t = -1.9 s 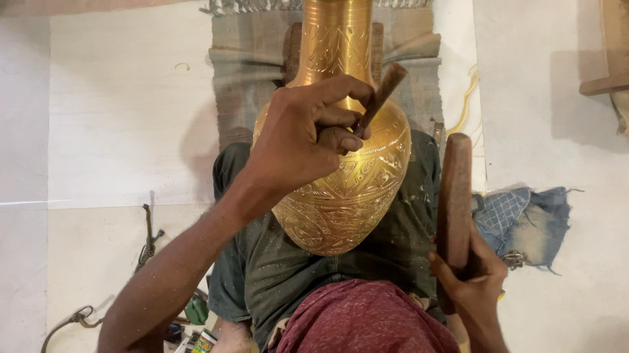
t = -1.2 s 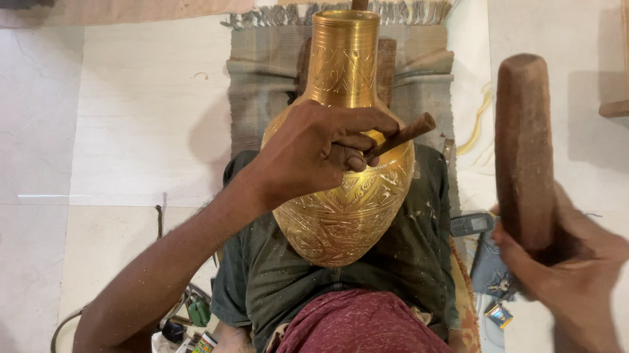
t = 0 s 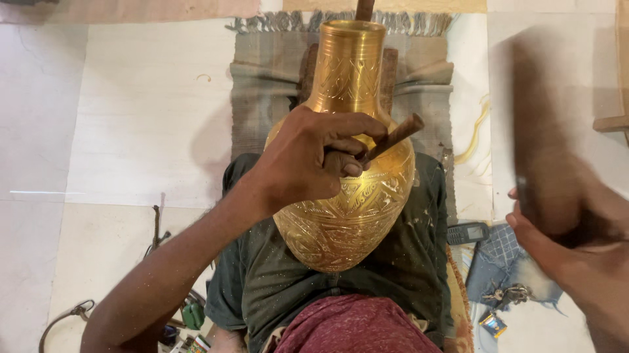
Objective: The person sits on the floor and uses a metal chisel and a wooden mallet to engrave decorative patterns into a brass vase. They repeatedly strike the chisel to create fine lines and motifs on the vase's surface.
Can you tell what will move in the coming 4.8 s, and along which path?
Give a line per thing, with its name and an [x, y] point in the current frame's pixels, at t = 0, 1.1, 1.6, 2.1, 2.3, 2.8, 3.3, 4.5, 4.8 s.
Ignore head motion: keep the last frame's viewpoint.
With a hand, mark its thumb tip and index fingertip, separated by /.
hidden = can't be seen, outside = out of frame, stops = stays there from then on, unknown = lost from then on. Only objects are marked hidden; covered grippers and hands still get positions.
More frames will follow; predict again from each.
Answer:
engraved brass vase: [341, 167] [339, 167] [339, 166] [334, 166] [335, 165] [333, 166] [328, 165] [325, 161] [322, 160]
metal chisel: [392, 139] [388, 140] [380, 132] [381, 135] [375, 132] [379, 133] [371, 129] [366, 132] [363, 134]
wooden mallet stick: [543, 142] [496, 161] [562, 119] [521, 147] [559, 129] [506, 152] [523, 166] [566, 115] [509, 148]
left hand: [344, 159]/[383, 133] [347, 158]/[378, 132] [338, 155]/[368, 127] [338, 155]/[367, 130] [335, 155]/[362, 123] [335, 152]/[362, 129] [334, 155]/[356, 122] [327, 149]/[352, 126] [325, 147]/[351, 126]
right hand: [520, 222]/[535, 168] [520, 224]/[538, 164] [516, 224]/[522, 154] [518, 214]/[529, 147] [518, 208]/[531, 159] [528, 221]/[541, 153] [527, 215]/[534, 143] [515, 210]/[523, 147] [514, 204]/[524, 164]

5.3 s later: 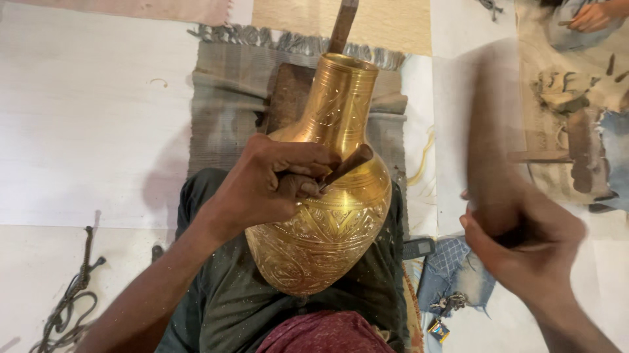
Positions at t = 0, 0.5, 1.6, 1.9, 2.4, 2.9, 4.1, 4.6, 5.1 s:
engraved brass vase: [320, 190] [318, 191] [311, 191] [307, 190] [305, 191] [303, 191] [299, 188] [294, 187] [291, 187]
metal chisel: [346, 168] [344, 167] [352, 169] [349, 164] [345, 165] [344, 165] [329, 160] stops
wooden mallet stick: [493, 152] [440, 181] [514, 161] [448, 186] [479, 179] [447, 191] [459, 177] [441, 187] [487, 182]
left hand: [303, 178]/[336, 160] [303, 177]/[333, 157] [311, 183]/[347, 155] [311, 181]/[340, 158] [310, 178]/[341, 156] [310, 177]/[336, 156] [301, 179]/[325, 150] [297, 176]/[321, 150] [296, 170]/[318, 156]
right hand: [466, 229]/[468, 173] [465, 224]/[470, 181] [467, 223]/[487, 183] [466, 227]/[475, 184] [466, 230]/[477, 186] [466, 237]/[477, 184] [459, 224]/[467, 184] [457, 227]/[467, 183] [468, 236]/[473, 192]

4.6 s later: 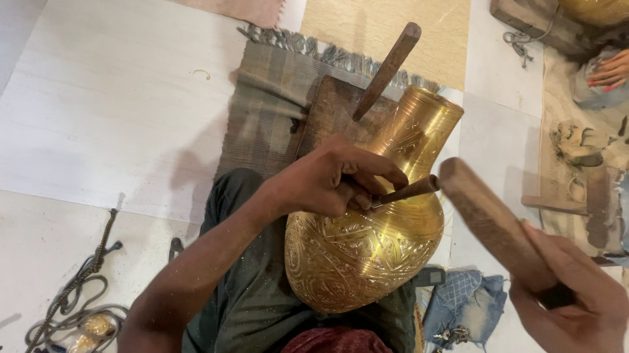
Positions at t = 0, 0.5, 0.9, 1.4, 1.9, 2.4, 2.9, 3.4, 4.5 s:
engraved brass vase: [368, 213] [361, 211] [358, 211] [357, 210] [355, 209] [350, 207] [347, 207] [345, 206] [340, 203]
metal chisel: [406, 193] [405, 195] [400, 194] [391, 187] [390, 189] [381, 181] [379, 178] [374, 182] [365, 172]
wooden mallet stick: [503, 233] [544, 234] [506, 239] [517, 240] [538, 224] [522, 230] [495, 227] [493, 226] [549, 190]
left hand: [369, 202]/[406, 183] [366, 195]/[398, 187] [360, 192]/[392, 179] [352, 195]/[387, 174] [355, 192]/[384, 179] [352, 193]/[377, 169] [350, 192]/[374, 165] [345, 188]/[369, 168] [335, 180]/[358, 159]
right hand: [514, 274]/[534, 235] [516, 283]/[529, 241] [517, 285]/[538, 239] [506, 289]/[519, 235] [511, 279]/[529, 225] [511, 282]/[517, 225] [509, 278]/[524, 226] [498, 271]/[503, 214] [493, 255]/[509, 200]

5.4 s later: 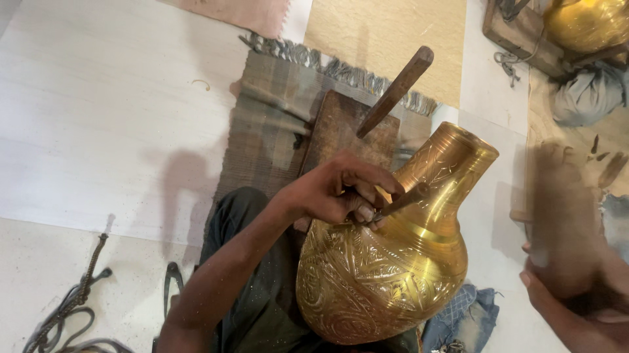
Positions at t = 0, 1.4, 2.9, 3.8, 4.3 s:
engraved brass vase: [386, 245] [384, 244] [384, 243] [389, 249] [399, 253]
metal chisel: [401, 203] [395, 198] [366, 182] [411, 115] [420, 174]
wooden mallet stick: [562, 226] [558, 209] [526, 217] [419, 306] [432, 311]
left hand: [375, 212]/[405, 193] [371, 206]/[393, 192] [351, 167]/[363, 150] [416, 135]/[424, 109] [421, 204]/[417, 169]
right hand: [531, 284]/[538, 243] [534, 273]/[545, 219] [533, 255]/[541, 218] [395, 325]/[401, 314] [413, 312]/[412, 302]

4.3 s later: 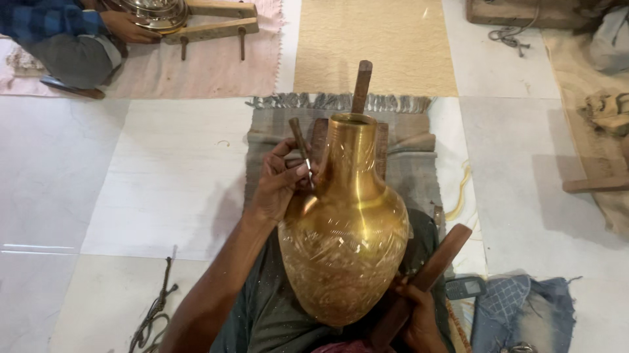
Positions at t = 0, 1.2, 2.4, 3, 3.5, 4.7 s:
engraved brass vase: [344, 224] [343, 226] [365, 212] [367, 213] [364, 215] [359, 214]
metal chisel: [302, 149] [297, 128] [402, 195] [406, 195] [404, 195] [396, 195]
wooden mallet stick: [423, 284] [417, 276] [439, 227] [470, 199] [466, 161] [440, 175]
left hand: [306, 170]/[305, 147] [299, 147]/[308, 122] [370, 216]/[400, 184] [373, 212]/[405, 183] [370, 217]/[400, 186] [365, 226]/[392, 189]
right hand: [401, 288]/[402, 279] [372, 312]/[383, 296] [454, 285]/[460, 239] [518, 247]/[500, 210] [509, 227]/[492, 162] [491, 228]/[465, 173]

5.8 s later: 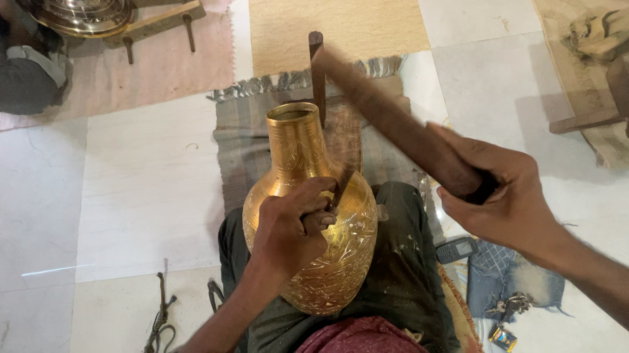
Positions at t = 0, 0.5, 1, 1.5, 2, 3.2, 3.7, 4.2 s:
engraved brass vase: [309, 215] [308, 216] [308, 217] [305, 216] [303, 217] [300, 223] stops
metal chisel: [341, 188] [338, 189] [340, 189] [339, 190] [332, 189] [323, 193] stops
wooden mallet stick: [403, 126] [382, 167] [389, 154] [389, 152] [394, 140] [379, 153] [388, 154] [380, 154]
left hand: [310, 217]/[333, 181] [308, 217]/[330, 181] [309, 226]/[330, 185] [307, 216]/[330, 183] [307, 225]/[320, 185] [297, 223]/[312, 183] [296, 224]/[309, 185] [294, 221]/[314, 189]
right hand: [449, 191]/[438, 121] [455, 221]/[417, 167] [450, 214]/[421, 150] [448, 202]/[414, 158] [446, 194]/[421, 140] [435, 208]/[406, 148] [431, 212]/[404, 151] [439, 213]/[412, 152]

